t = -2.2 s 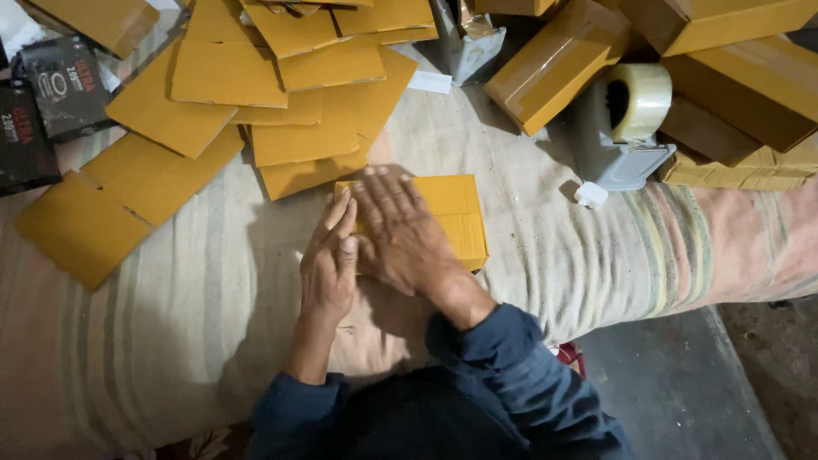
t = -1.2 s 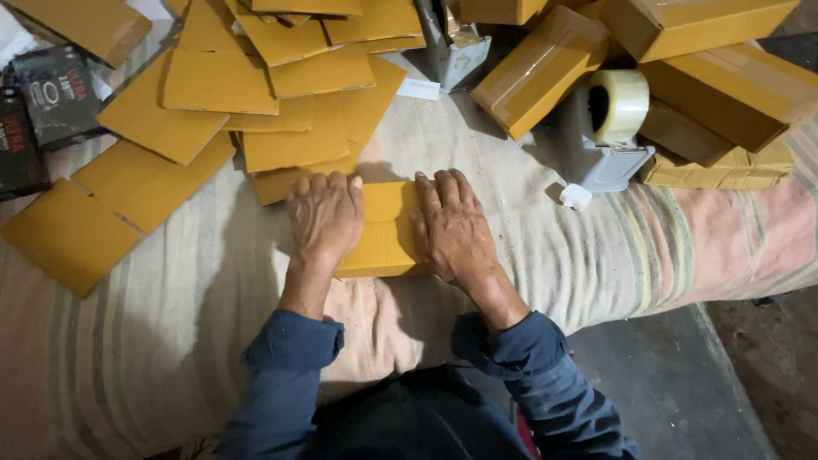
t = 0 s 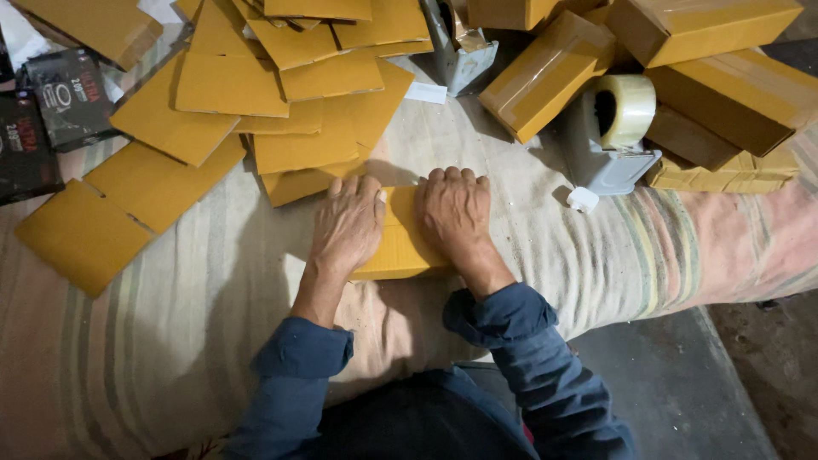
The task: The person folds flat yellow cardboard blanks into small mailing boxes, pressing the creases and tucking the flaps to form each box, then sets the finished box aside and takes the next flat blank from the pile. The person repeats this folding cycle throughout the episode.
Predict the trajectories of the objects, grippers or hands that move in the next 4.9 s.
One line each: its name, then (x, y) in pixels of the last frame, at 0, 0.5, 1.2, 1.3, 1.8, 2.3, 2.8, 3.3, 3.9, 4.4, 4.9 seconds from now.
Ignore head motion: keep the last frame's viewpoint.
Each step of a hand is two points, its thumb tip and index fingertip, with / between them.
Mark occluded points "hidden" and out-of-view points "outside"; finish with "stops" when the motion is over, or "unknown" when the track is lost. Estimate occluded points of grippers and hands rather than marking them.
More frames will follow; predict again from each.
left hand: (381, 198)/(372, 197) (380, 200)/(372, 196) (382, 200)/(380, 179) (396, 224)/(392, 182) (384, 267)/(369, 198) (343, 194)/(369, 202) (328, 204)/(323, 178) (362, 242)/(362, 214) (362, 220)/(318, 179) (370, 207)/(360, 181) (382, 209)/(363, 184)
right hand: (422, 188)/(435, 189) (417, 179)/(432, 185) (385, 283)/(394, 190) (399, 284)/(405, 187) (453, 265)/(447, 200) (454, 306)/(476, 180) (460, 183)/(474, 165) (413, 252)/(424, 184) (401, 217)/(436, 148) (431, 202)/(411, 213) (398, 249)/(406, 201)

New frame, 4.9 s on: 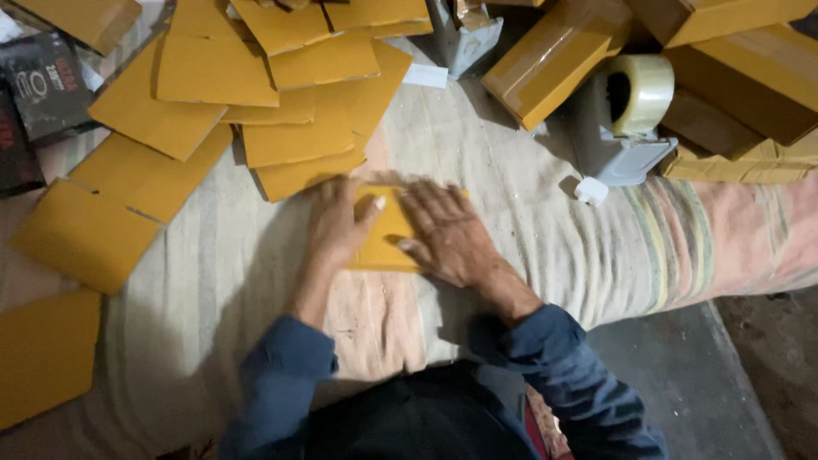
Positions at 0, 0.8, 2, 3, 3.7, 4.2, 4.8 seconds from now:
left hand: (381, 200)/(360, 174) (343, 200)/(342, 193) (425, 273)/(411, 218) (390, 282)/(362, 207) (374, 276)/(359, 211) (409, 271)/(411, 216) (377, 271)/(378, 221)
right hand: (397, 243)/(405, 191) (432, 198)/(450, 162) (421, 227)/(433, 184) (422, 283)/(434, 195) (423, 283)/(438, 193) (422, 280)/(437, 194) (399, 281)/(417, 191)

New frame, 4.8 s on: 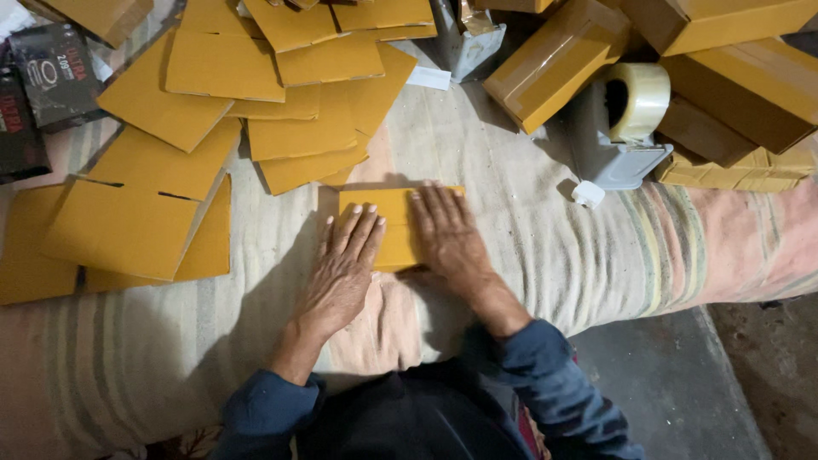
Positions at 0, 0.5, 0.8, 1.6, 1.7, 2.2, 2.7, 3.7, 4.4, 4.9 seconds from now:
yellow cardboard box: (400, 230) (413, 229) (408, 229) (405, 230) (403, 230) (404, 230) (407, 229) (403, 226) (410, 221) (454, 194)
left hand: (375, 268)/(378, 219) (400, 209)/(386, 182) (385, 183)/(377, 180) (389, 185)/(377, 185) (388, 185)/(375, 186) (389, 182)/(371, 184) (402, 267)/(393, 211) (378, 274)/(361, 203) (370, 223)/(343, 188) (206, 225)/(242, 198)
right hand: (397, 279)/(417, 191) (424, 235)/(446, 190) (394, 197)/(406, 190) (409, 188)/(420, 193) (407, 189)/(417, 192) (407, 185)/(426, 191) (409, 278)/(411, 192) (428, 273)/(445, 189) (448, 213)/(477, 183) (497, 205)/(483, 200)

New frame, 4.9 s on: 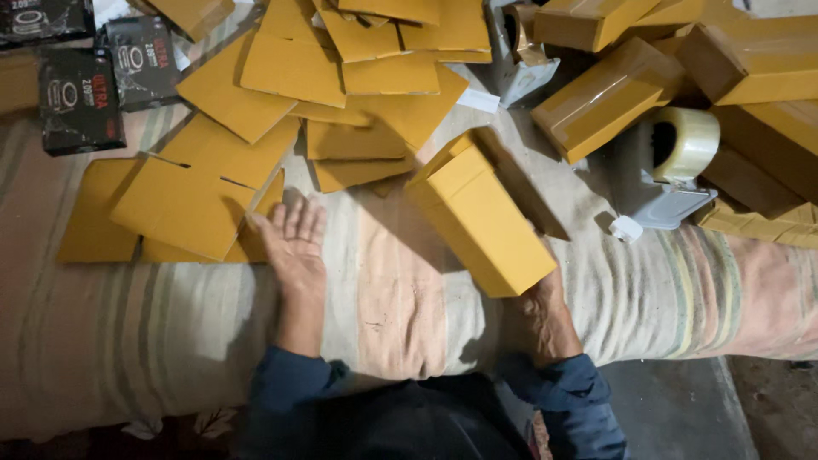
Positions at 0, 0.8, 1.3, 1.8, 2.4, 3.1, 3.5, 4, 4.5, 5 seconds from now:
yellow cardboard box blank: (207, 176) (184, 158) (191, 154) (324, 271) (424, 240) (441, 228) (443, 230) (442, 226) (439, 226) (430, 230)
left hand: (253, 213)/(285, 192) (179, 185)/(77, 207) (175, 194)/(164, 193) (220, 350)/(223, 311) (315, 242)/(325, 221) (348, 175)/(366, 157) (406, 256)/(359, 184) (410, 258)/(375, 197) (405, 252)/(402, 214) (397, 231)/(362, 181)
right hand: (528, 229)/(513, 223) (304, 436)/(255, 377) (427, 261)/(417, 253) (479, 239)/(458, 230) (561, 234)/(541, 234) (529, 257)/(531, 211) (511, 256)/(518, 224) (465, 243)/(464, 171) (494, 202)/(477, 206) (455, 213)/(479, 182)

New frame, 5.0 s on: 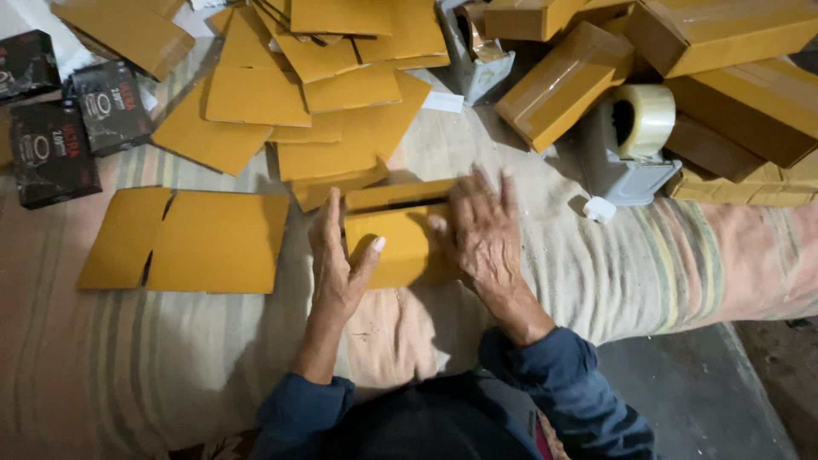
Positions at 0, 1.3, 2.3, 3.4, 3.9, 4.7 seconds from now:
left hand: (378, 240)/(337, 195) (402, 205)/(390, 204) (378, 213)/(369, 206) (384, 209)/(379, 203) (409, 206)/(384, 203) (388, 207)/(378, 194)
right hand: (433, 215)/(452, 182) (446, 216)/(453, 186) (407, 217)/(414, 186) (432, 210)/(446, 191) (426, 207)/(448, 203) (430, 212)/(444, 192)

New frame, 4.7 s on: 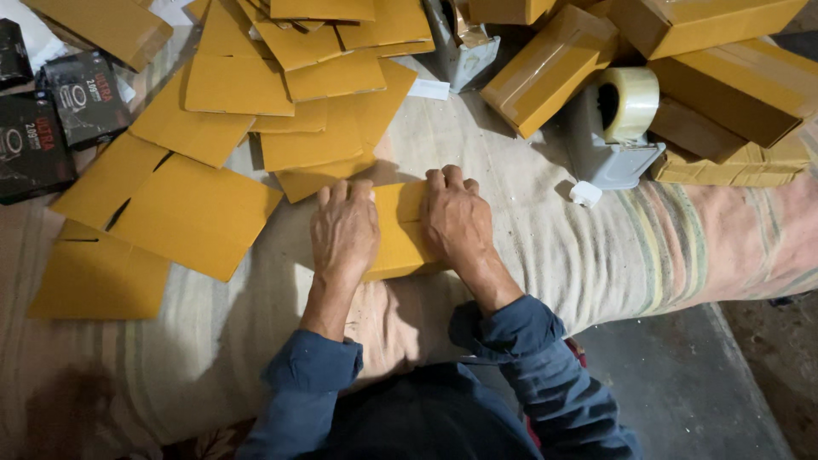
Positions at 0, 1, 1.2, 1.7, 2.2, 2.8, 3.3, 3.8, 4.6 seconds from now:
left hand: (375, 196)/(366, 184) (406, 283)/(388, 212) (395, 276)/(388, 209) (386, 262)/(365, 216) (376, 241)/(362, 208) (380, 208)/(376, 185) (380, 191)/(375, 174) (378, 194)/(370, 193) (387, 204)/(368, 184)
right hand: (418, 201)/(432, 180) (399, 238)/(401, 187) (392, 254)/(399, 201) (408, 252)/(418, 202) (413, 237)/(424, 195) (396, 205)/(397, 177) (400, 192)/(412, 185) (397, 194)/(406, 189) (394, 196)/(416, 191)

